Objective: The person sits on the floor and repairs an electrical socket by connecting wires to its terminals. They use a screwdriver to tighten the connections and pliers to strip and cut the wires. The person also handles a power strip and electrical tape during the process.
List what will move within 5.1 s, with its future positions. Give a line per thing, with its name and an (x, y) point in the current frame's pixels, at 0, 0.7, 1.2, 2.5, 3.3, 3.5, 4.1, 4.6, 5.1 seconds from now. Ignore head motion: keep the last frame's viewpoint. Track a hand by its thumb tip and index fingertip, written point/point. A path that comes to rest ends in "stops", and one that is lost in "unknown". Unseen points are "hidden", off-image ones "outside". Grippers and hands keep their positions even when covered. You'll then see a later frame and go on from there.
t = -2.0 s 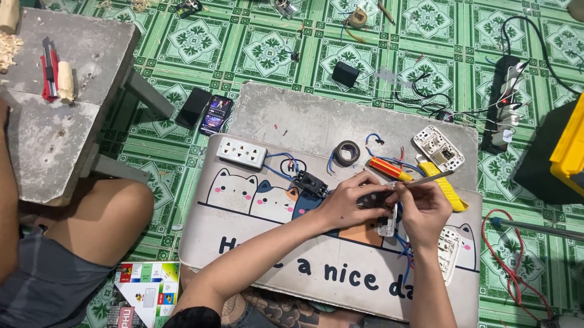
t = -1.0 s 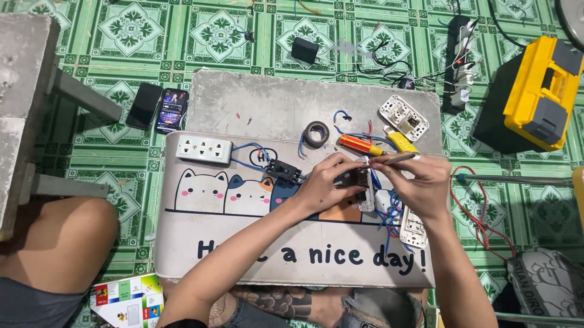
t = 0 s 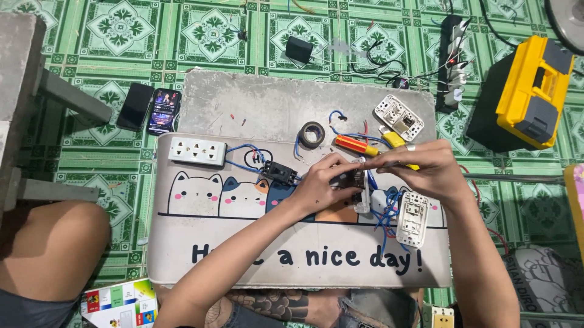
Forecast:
left hand: (358, 190)/(361, 165) (361, 185)/(358, 164) (345, 172)/(352, 171) (344, 182)/(346, 178) (343, 178)/(347, 180) (340, 177)/(346, 179) (346, 179)/(353, 176) (345, 182)/(350, 177) (343, 185)/(353, 175)
right hand: (380, 169)/(375, 164) (399, 156)/(393, 152) (356, 176)/(353, 155) (361, 176)/(355, 157) (360, 181)/(354, 159) (358, 182)/(356, 166) (364, 177)/(353, 165) stops

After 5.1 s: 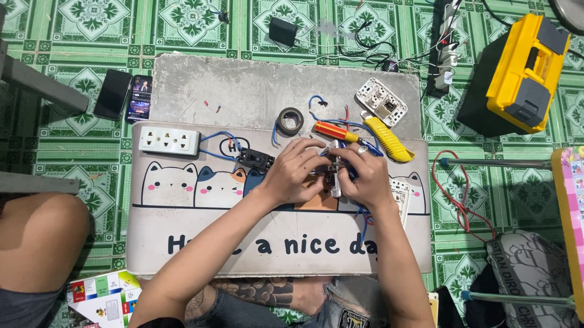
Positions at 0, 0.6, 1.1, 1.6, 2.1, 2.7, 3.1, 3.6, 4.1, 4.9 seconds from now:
slim gray metal tool: hidden (480, 158) (446, 203) (406, 191) (397, 182) hidden hidden hidden hidden (362, 153)
left hand: (321, 172)/(330, 163) (333, 174)/(333, 171) (334, 174)/(334, 174) (330, 176)/(333, 175) (326, 174)/(335, 172) (330, 170)/(335, 168) (329, 173)/(332, 169) (326, 173)/(326, 172) (324, 172)/(327, 171) (328, 168)/(331, 168)
right hand: (341, 165)/(330, 150) (446, 157)/(414, 158) (451, 201)/(438, 205) (398, 201)/(400, 202) (377, 177)/(379, 176) (340, 173)/(338, 168) (342, 176)/(339, 173) (344, 180)/(335, 174) (337, 170)/(338, 163) (340, 177)/(345, 160)

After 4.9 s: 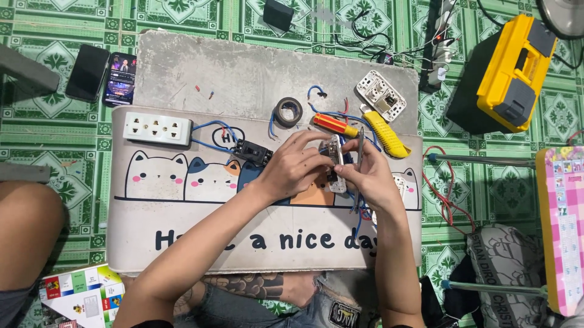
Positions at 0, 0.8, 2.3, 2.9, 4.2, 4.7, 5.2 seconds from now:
slim gray metal tool: (360, 148) (357, 150) (353, 154) (388, 152) (362, 156) stops
right hand: (337, 171)/(343, 154) (341, 159)/(341, 143) (341, 157)/(337, 143) (406, 147)/(405, 134) (345, 159)/(351, 152) (343, 161)/(348, 156) (342, 165)/(344, 154)

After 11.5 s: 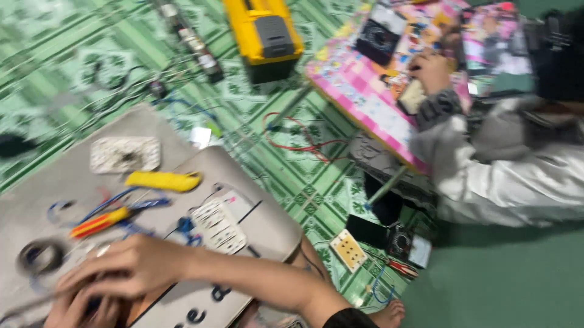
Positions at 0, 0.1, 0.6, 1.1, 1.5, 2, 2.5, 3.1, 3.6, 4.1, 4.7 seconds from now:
slim gray metal tool: (35, 304) (42, 305) (124, 258) (124, 250) (133, 263) (113, 273) (92, 283) (84, 271) (112, 249) (139, 228) (123, 207)
white wall socket with black terminal back: hidden hidden (100, 283) (104, 284) (102, 289) (105, 290) (101, 294) (113, 290) (100, 289) (108, 281) (103, 287)
left hand: (108, 283)/(101, 276) (104, 284)/(100, 276) (91, 293)/(87, 292) (111, 285)/(83, 277) (109, 289)/(89, 279) (113, 290)/(87, 282) (114, 282)/(98, 277) (119, 278)/(97, 274) (114, 285)/(92, 277) (103, 290)/(76, 279) (91, 304)/(68, 285)
right hand: (90, 292)/(69, 287) (87, 291)/(65, 291) (80, 300)/(87, 289) (77, 300)/(72, 296) (77, 311)/(77, 309) (85, 298)/(82, 294) (95, 298)/(69, 294) (87, 291)/(76, 283) (91, 294)/(76, 294) (93, 271)/(70, 272) (120, 224)/(110, 216)

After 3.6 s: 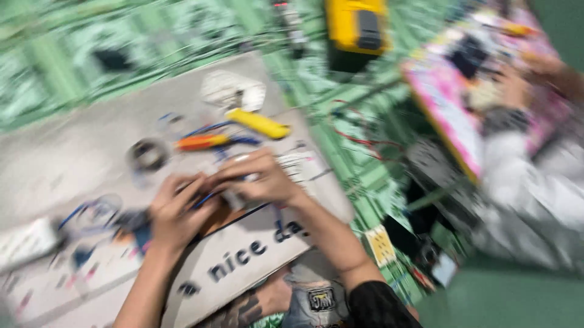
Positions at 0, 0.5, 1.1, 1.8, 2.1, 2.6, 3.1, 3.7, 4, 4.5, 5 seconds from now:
slim gray metal tool: (231, 161) (256, 150) (226, 135) (213, 153) (220, 154) (231, 156) (241, 157) stops
white wall socket with black terminal back: (212, 191) (215, 188) (213, 191) (213, 189) (215, 192) (219, 193) (216, 186) (216, 186) (216, 186) (213, 197) (219, 208)
small black circuit breaker: (133, 221) (133, 221) (133, 221) (133, 221) (133, 221) (133, 221) (133, 221) (133, 221) (143, 218) (143, 236) (138, 238)
white three-outlet power strip: (26, 244) (26, 244) (26, 244) (26, 244) (26, 244) (26, 244) (26, 244) (26, 244) (26, 244) (9, 265) (5, 270)
left hand: (215, 194)/(206, 180) (211, 194)/(200, 175) (201, 201)/(196, 176) (165, 214)/(171, 190) (84, 236)/(107, 204) (79, 284)/(108, 259) outside (173, 283)/(172, 279) (175, 231)/(165, 206) (178, 236)/(168, 242) (180, 235)/(174, 236)
right hand: (218, 188)/(212, 182) (225, 170)/(216, 162) (233, 145)/(228, 135) (222, 180)/(218, 166) (214, 231)/(183, 176) (209, 222)/(189, 186) outside (314, 278)/(307, 280) (306, 284)/(298, 274) (227, 231)/(227, 194) (229, 228)/(231, 204)

